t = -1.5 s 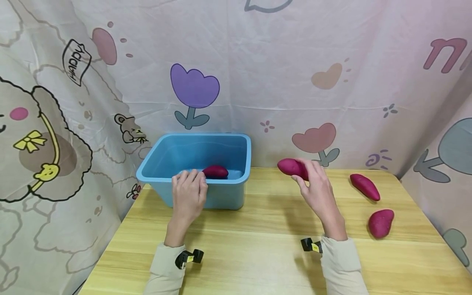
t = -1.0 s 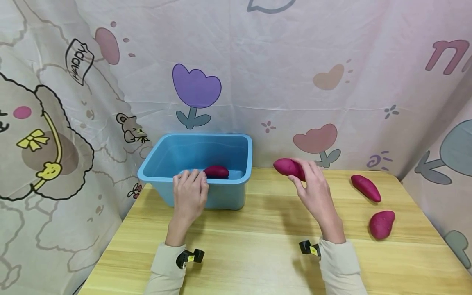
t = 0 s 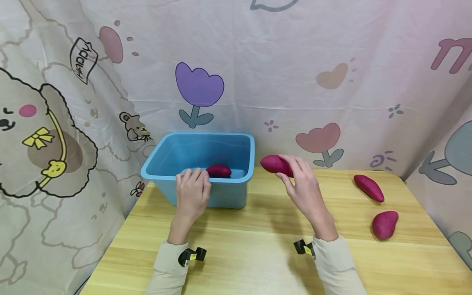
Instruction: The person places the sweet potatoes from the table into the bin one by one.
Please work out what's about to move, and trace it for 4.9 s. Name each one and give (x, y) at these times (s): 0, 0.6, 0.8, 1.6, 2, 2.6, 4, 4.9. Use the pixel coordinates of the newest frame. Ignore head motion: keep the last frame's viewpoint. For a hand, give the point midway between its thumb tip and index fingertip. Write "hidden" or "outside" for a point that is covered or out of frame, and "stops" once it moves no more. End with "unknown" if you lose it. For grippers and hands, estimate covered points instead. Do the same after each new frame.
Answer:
purple sweet potato: (277, 165) (263, 162) (257, 159) (239, 159) (231, 160) (223, 164) hidden hidden
right hand: (274, 166) (259, 163) (253, 160) (236, 159) (228, 160) (222, 164) (276, 178) (336, 173)

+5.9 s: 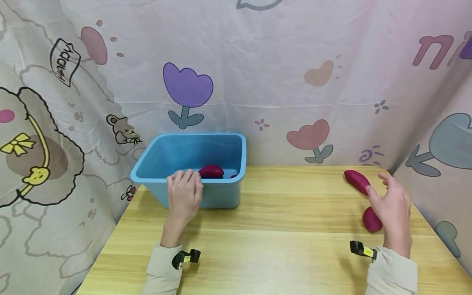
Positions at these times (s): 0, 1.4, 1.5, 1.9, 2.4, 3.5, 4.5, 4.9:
plump purple sweet potato: (372, 219) (375, 218) (375, 218) (376, 217) (377, 213) (371, 187) (355, 181) (346, 180)
right hand: (375, 182) (371, 218) (372, 218) (372, 218) (377, 209) (370, 189) (352, 181) (344, 180)

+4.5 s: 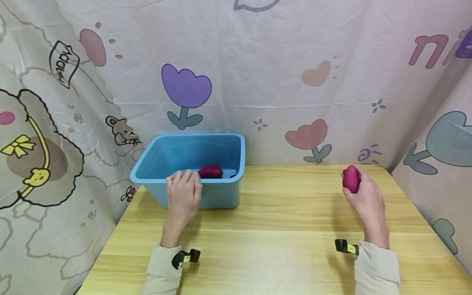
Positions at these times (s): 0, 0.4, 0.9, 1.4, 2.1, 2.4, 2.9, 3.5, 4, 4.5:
plump purple sweet potato: (352, 179) (344, 179) (334, 177) (324, 176) (312, 177) (309, 176) (304, 176) (295, 175) (287, 171) (279, 165)
right hand: (350, 180) (342, 179) (333, 178) (323, 176) (309, 176) (307, 176) (301, 176) (293, 176) (284, 173) (276, 167)

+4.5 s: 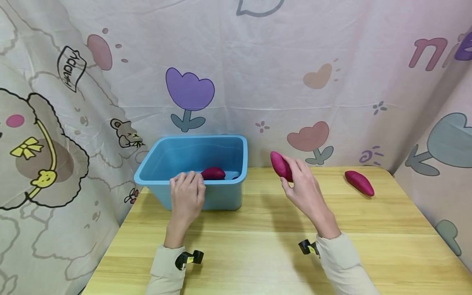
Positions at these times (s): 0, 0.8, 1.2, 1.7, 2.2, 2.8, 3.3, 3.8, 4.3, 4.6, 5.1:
plump purple sweet potato: (282, 166) (256, 156) (246, 155) (231, 157) (223, 160) hidden hidden hidden hidden hidden hidden
right hand: (278, 168) (253, 159) (242, 159) (228, 161) (219, 163) (215, 167) (229, 174) (261, 176) (293, 165) (305, 164) (324, 165)

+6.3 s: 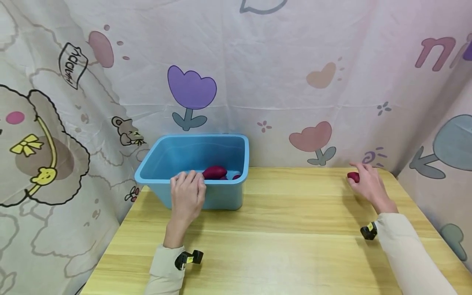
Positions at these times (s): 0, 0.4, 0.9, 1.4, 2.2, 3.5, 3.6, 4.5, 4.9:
long purple sweet potato: (361, 183) (361, 182) (360, 182) (364, 180) (363, 174) (362, 173) (360, 172) (336, 172) (329, 172)
right hand: (348, 171) (351, 178) (355, 180) (359, 177) (360, 171) (358, 172) (355, 172) (329, 170) (323, 170)

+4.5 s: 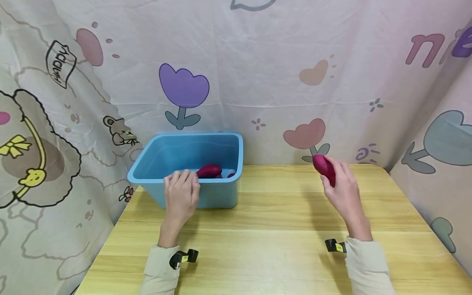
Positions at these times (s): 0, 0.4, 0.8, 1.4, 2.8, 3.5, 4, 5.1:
long purple sweet potato: (325, 169) (319, 169) (312, 170) (304, 171) (280, 172) (267, 165) (253, 159) (224, 159)
right hand: (323, 167) (317, 168) (310, 168) (300, 169) (275, 171) (262, 165) (248, 159) (218, 160)

